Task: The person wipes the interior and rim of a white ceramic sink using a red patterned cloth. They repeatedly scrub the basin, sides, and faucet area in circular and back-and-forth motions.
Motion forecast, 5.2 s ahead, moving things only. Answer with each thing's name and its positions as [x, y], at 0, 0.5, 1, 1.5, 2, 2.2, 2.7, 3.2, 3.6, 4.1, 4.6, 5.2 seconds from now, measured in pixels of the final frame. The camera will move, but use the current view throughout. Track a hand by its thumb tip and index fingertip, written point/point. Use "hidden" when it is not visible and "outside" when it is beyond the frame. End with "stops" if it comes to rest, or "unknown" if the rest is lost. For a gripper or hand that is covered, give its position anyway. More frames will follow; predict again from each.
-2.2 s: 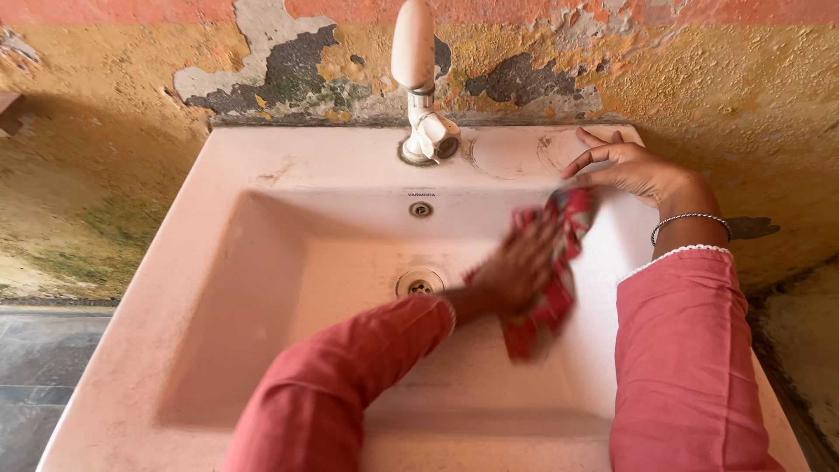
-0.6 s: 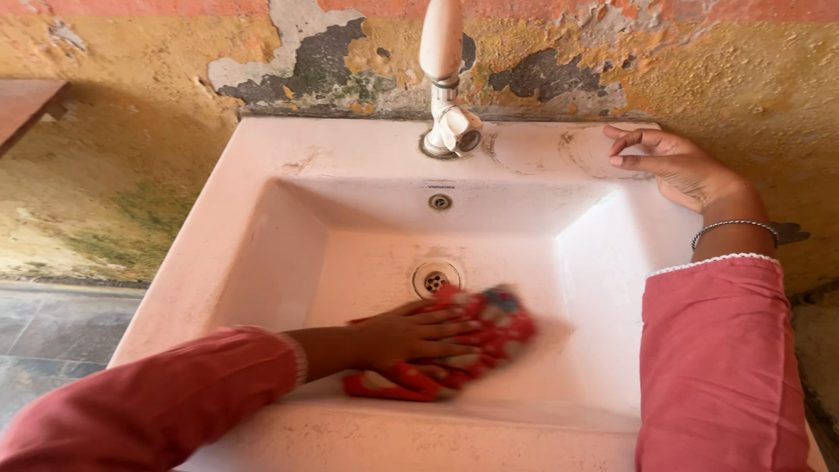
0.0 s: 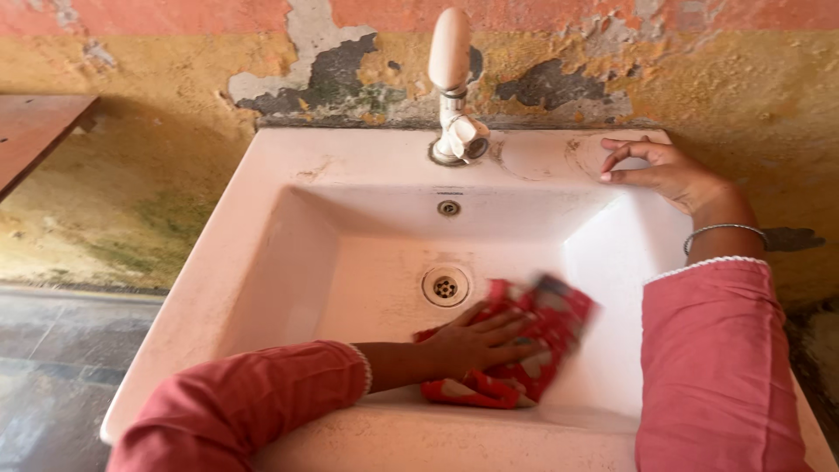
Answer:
red patterned cloth: [522, 344] [552, 346] [541, 346] [367, 290] [445, 332] [400, 266] [461, 313] [542, 325] [522, 297] [538, 378] [523, 347] [529, 330]
left hand: [512, 377]/[530, 324] [543, 386]/[572, 330] [536, 377]/[570, 341] [387, 294]/[395, 266] [431, 290]/[437, 300] [374, 230]/[371, 222] [463, 353]/[486, 328] [558, 353]/[561, 291] [537, 348]/[557, 288] [530, 404]/[569, 388] [522, 379]/[554, 360] [523, 329]/[540, 291]

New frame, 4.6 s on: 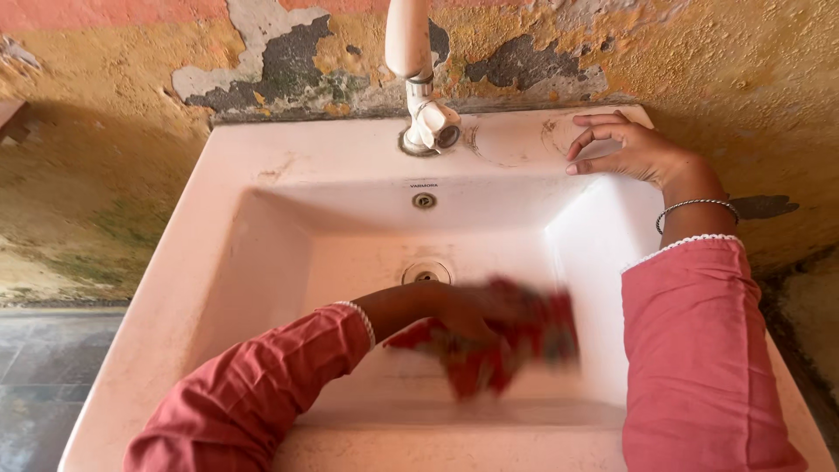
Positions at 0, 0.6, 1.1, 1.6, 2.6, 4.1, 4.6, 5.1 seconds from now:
red patterned cloth: [505, 334] [511, 316] [523, 315] [366, 351] [403, 360] [470, 277] [464, 273] [542, 259]
left hand: [505, 368]/[537, 346] [505, 316]/[519, 276] [534, 346]/[548, 301] [369, 391]/[396, 366] [369, 401]/[411, 387] [483, 326]/[503, 301] [466, 319]/[478, 296] [543, 283]/[548, 247]
right hand: [575, 175]/[574, 159] [575, 176]/[576, 165] [576, 175]/[575, 162] [574, 172]/[577, 161] [573, 167]/[576, 158] stops

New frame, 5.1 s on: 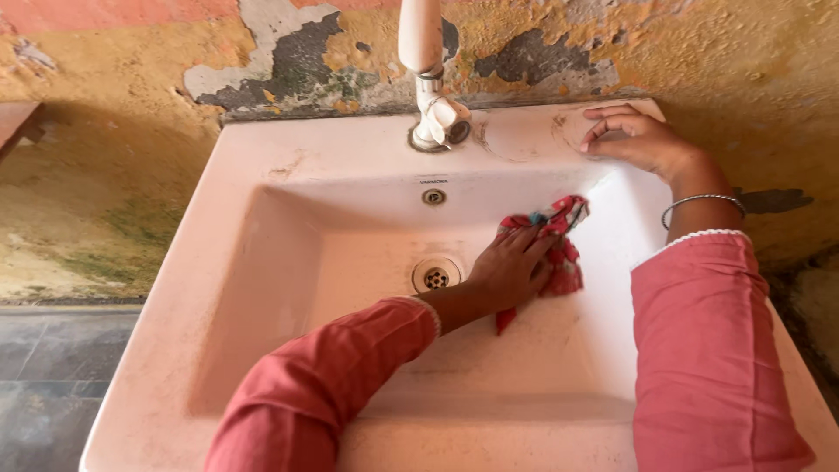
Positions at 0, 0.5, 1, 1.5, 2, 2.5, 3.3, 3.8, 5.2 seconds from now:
red patterned cloth: [548, 252] [479, 372] [377, 330] [355, 271] [356, 339] [474, 366] [441, 300] [532, 352] [302, 377]
left hand: [549, 275]/[555, 240] [483, 393]/[493, 388] [398, 319]/[400, 301] [409, 298]/[406, 262] [390, 334]/[408, 310] [451, 377]/[480, 339] [449, 344]/[471, 288] [517, 370]/[547, 341] [314, 398]/[318, 395]
right hand: [583, 153]/[586, 150] [602, 154]/[602, 146] [596, 157]/[598, 147] [595, 150]/[601, 143] [597, 155]/[603, 147] [598, 154]/[604, 147] [595, 155]/[602, 148] [595, 155]/[602, 147] [597, 150]/[604, 142]

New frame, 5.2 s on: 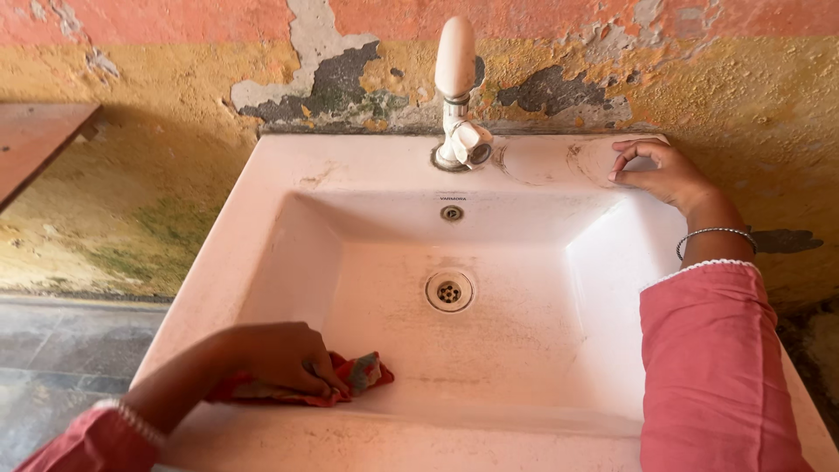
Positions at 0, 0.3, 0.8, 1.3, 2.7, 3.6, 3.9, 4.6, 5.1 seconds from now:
red patterned cloth: [328, 379] [510, 398] [427, 395] [389, 162] [413, 159] [400, 170] [268, 160] [277, 181] [196, 398]
left hand: [338, 398]/[341, 398] [521, 420]/[526, 418] [432, 412]/[455, 398] [399, 162]/[400, 147] [416, 173]/[408, 148] [416, 184]/[411, 162] [305, 163]/[275, 141] [288, 192]/[284, 169] [169, 394]/[180, 363]
right hand: [614, 181]/[621, 173] [619, 183]/[627, 177] [628, 175]/[634, 168] [626, 174]/[637, 171] [612, 181]/[623, 170] stops

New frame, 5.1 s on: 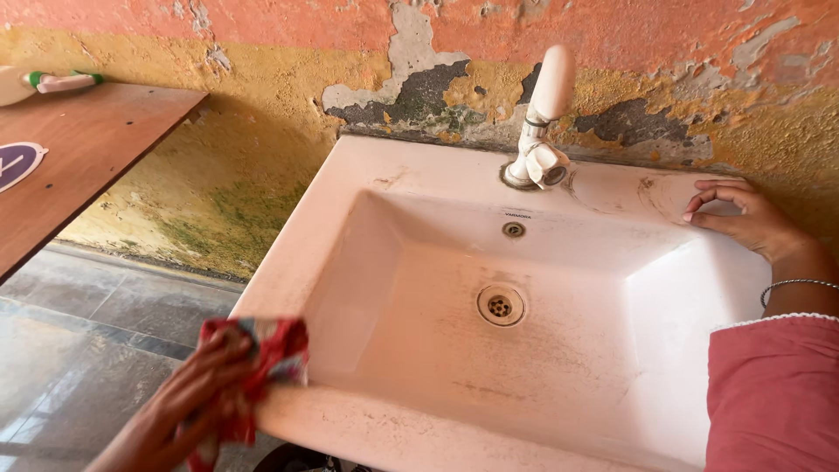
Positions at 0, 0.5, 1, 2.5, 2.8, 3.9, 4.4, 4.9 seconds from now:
red patterned cloth: [256, 367] [358, 164] [433, 178] [479, 194] [358, 162] [480, 186] [477, 200] [610, 206]
left hand: [233, 359]/[246, 333] [355, 189]/[364, 170] [440, 187]/[448, 176] [477, 205]/[489, 192] [384, 174]/[377, 153] [494, 187]/[498, 167] [480, 217]/[498, 195] [618, 220]/[624, 196]

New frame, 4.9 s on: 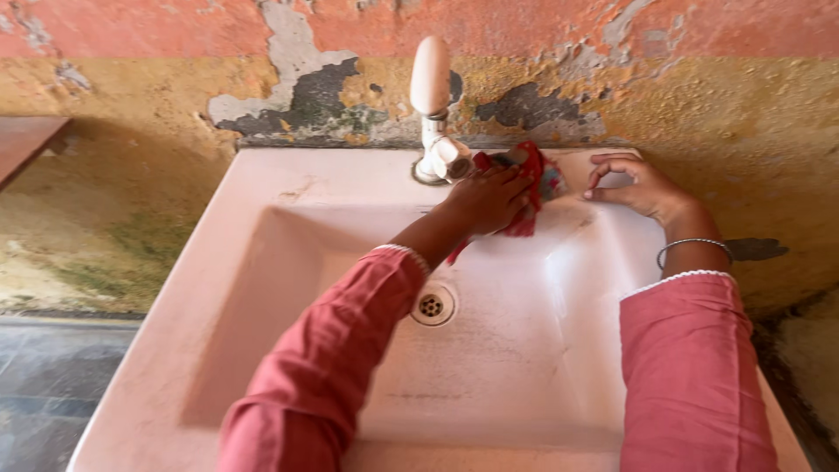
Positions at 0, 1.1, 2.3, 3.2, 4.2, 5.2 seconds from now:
red patterned cloth: [518, 187] [619, 182] [484, 179] [315, 181] [275, 182] [252, 161]
left hand: [526, 201]/[529, 176] [638, 216]/[631, 182] [505, 187]/[484, 160] [326, 192]/[329, 181] [286, 202]/[291, 176] [280, 177]/[264, 158]
right hand: [587, 200]/[594, 189] [682, 89]/[697, 75] [572, 190]/[572, 182] [571, 192]/[572, 184] [572, 195]/[574, 187] [578, 192]/[576, 179]

